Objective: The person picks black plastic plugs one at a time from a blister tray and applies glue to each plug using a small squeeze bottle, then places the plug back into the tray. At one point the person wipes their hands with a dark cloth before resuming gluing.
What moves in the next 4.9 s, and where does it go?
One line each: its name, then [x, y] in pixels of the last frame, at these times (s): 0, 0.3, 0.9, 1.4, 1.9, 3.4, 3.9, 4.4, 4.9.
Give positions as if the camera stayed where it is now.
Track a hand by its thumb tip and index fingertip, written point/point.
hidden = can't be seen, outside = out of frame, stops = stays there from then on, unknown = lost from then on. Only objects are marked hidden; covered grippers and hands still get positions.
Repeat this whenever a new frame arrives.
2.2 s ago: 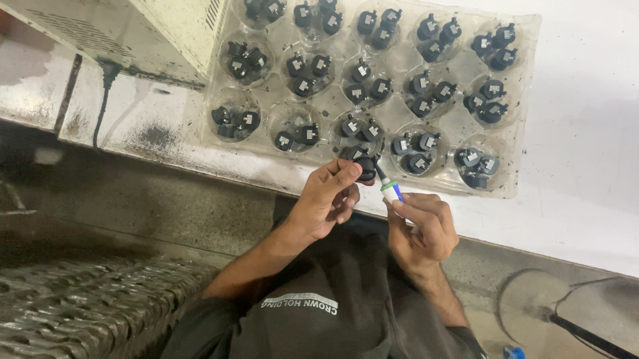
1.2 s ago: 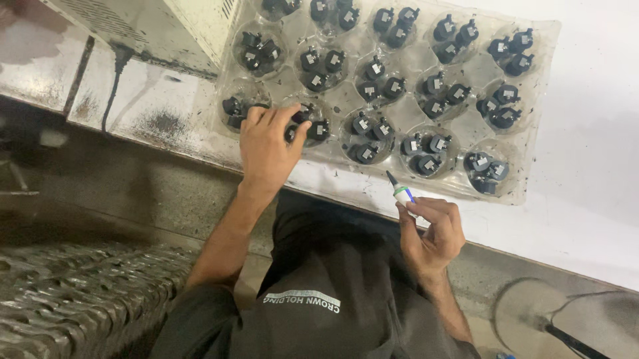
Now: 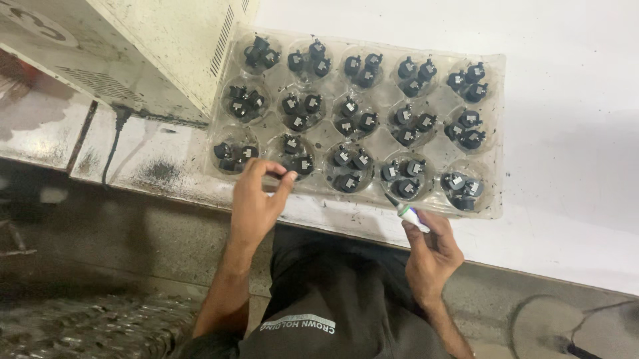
small white glue bottle: [410, 216] [387, 215] [404, 209] [384, 208] [383, 208] [385, 208] [383, 210] [375, 209] [555, 190]
black plastic plug: [274, 179] [302, 182] [360, 187] [353, 179] [354, 180] [357, 195] [356, 195] [349, 192] [288, 166]
left hand: [293, 177]/[281, 173] [379, 232]/[373, 228] [351, 201]/[355, 177] [345, 193]/[348, 168] [345, 194]/[349, 170] [345, 197]/[346, 195] [345, 197]/[344, 194] [337, 193]/[336, 191] [295, 172]/[283, 163]
right hand: [411, 225]/[419, 212] [388, 226]/[398, 219] [402, 216]/[418, 209] [384, 213]/[396, 208] [385, 215]/[394, 211] [384, 215]/[394, 213] [382, 217]/[393, 215] [381, 219]/[386, 213] [545, 197]/[561, 195]

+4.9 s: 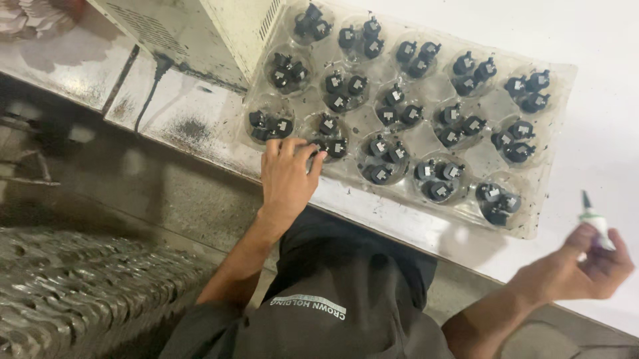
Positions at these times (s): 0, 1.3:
small white glue bottle: [594, 224] [594, 249]
left hand: [324, 155]/[313, 144] [309, 9]/outside
right hand: [581, 229]/[600, 231] [554, 290]/[588, 253]

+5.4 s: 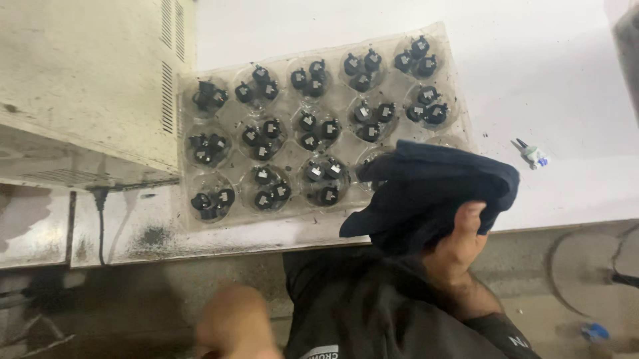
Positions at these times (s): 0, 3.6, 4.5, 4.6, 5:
small white glue bottle: [533, 157] [533, 157] [550, 163] [544, 161] [556, 172]
dark blue cloth: [434, 194] hidden outside stops
black plastic plug: [206, 88] [206, 88] [206, 88] [206, 88] [259, 121]
left hand: outside/[227, 329] [90, 187]/[70, 185] [234, 152]/[224, 147] [230, 121]/[221, 118] [215, 66]/[198, 68]
right hand: [476, 211]/[459, 178] [569, 152]/[589, 140] [550, 162]/[571, 155] [544, 161]/[567, 151] [553, 170]/[572, 163]

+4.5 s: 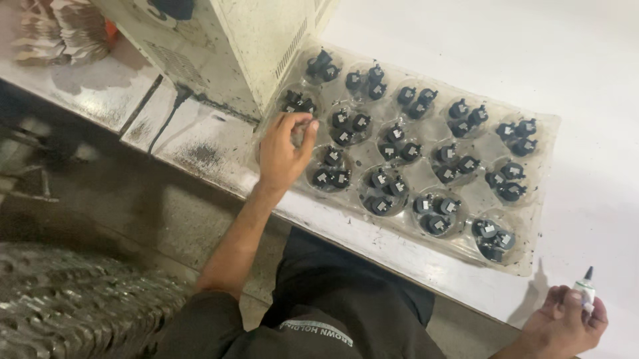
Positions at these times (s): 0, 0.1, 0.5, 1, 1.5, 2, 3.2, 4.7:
small white glue bottle: [584, 293] [580, 288] [585, 299] [586, 299] [485, 240] [490, 237] [462, 255] [423, 247]
black plastic plug: [323, 58] [323, 58] [352, 110] [390, 180] [432, 256] [405, 207] [428, 251] [398, 204]
left hand: [316, 125]/[309, 116] [325, 98]/[317, 91] [338, 45]/[323, 40] [332, 58]/[314, 33] [420, 262]/[435, 241] [388, 216]/[398, 196] [409, 254]/[422, 236] [385, 214]/[397, 189]
right hand: [577, 293]/[600, 298] [572, 289]/[598, 293] [579, 302]/[601, 305] [580, 307]/[602, 309] [475, 251]/[489, 253] [486, 251]/[507, 243] [454, 258]/[471, 263] [418, 256]/[432, 258]

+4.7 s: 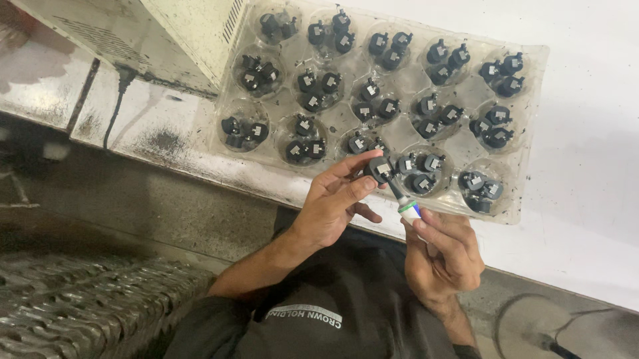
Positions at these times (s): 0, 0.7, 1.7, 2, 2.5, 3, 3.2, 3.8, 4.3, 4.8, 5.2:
small white glue bottle: [410, 211] [418, 210] [411, 206] [410, 208] [412, 204] [434, 214] [443, 215] [452, 212] [463, 209] [466, 205] [443, 202]
black plastic plug: [380, 170] [381, 180] [382, 181] [382, 182] [343, 125] [280, 6] stops
black plastic plug: [288, 29] [288, 29] [288, 29] [288, 29] [288, 29] [288, 29] [288, 29] [288, 29] [288, 29] [276, 38] [410, 196]
left hand: [368, 183]/[379, 153] [367, 186]/[368, 178] [370, 185]/[369, 178] [368, 180]/[370, 184] [338, 131]/[337, 123] outside [288, 3]/[278, 5] [296, 18]/[296, 12] [287, 37]/[284, 25] [283, 35]/[272, 29] [395, 199]/[408, 182]
right hand: [406, 220]/[420, 223] [413, 218]/[427, 223] [408, 213]/[420, 216] [406, 216]/[418, 219] [410, 215]/[421, 210] [433, 225]/[446, 220] [441, 223]/[455, 218] [450, 222]/[465, 219] [459, 221]/[471, 217] [465, 217]/[477, 210] [436, 212]/[454, 213]

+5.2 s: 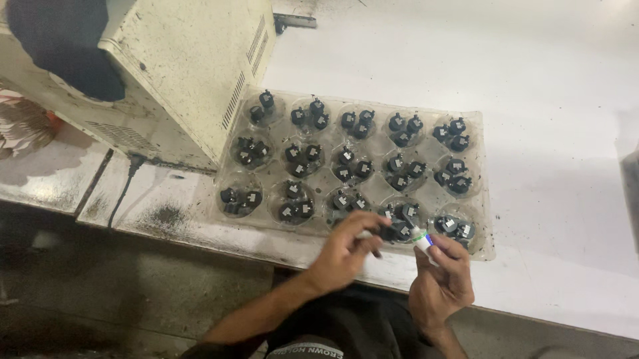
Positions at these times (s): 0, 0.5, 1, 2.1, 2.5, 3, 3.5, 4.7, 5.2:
small white glue bottle: [422, 240] [414, 240] [394, 245] [392, 252] [404, 257] [397, 252] [396, 249] [409, 250] [425, 250]
black plastic plug: [385, 232] [376, 231] [357, 205] [358, 211] [362, 225] [362, 227] [363, 225] hidden hidden
left hand: [380, 243]/[389, 226] [370, 242]/[376, 223] [356, 224]/[359, 198] [356, 230]/[358, 205] [357, 236]/[360, 226] [356, 238]/[357, 231] [357, 237]/[358, 232] unknown
right hand: [419, 251]/[433, 249] [407, 249]/[426, 246] [389, 251]/[404, 250] [387, 256]/[402, 259] [403, 259]/[413, 265] [398, 256]/[406, 261] [394, 255]/[404, 258] [408, 257]/[419, 255] [425, 257]/[440, 253]

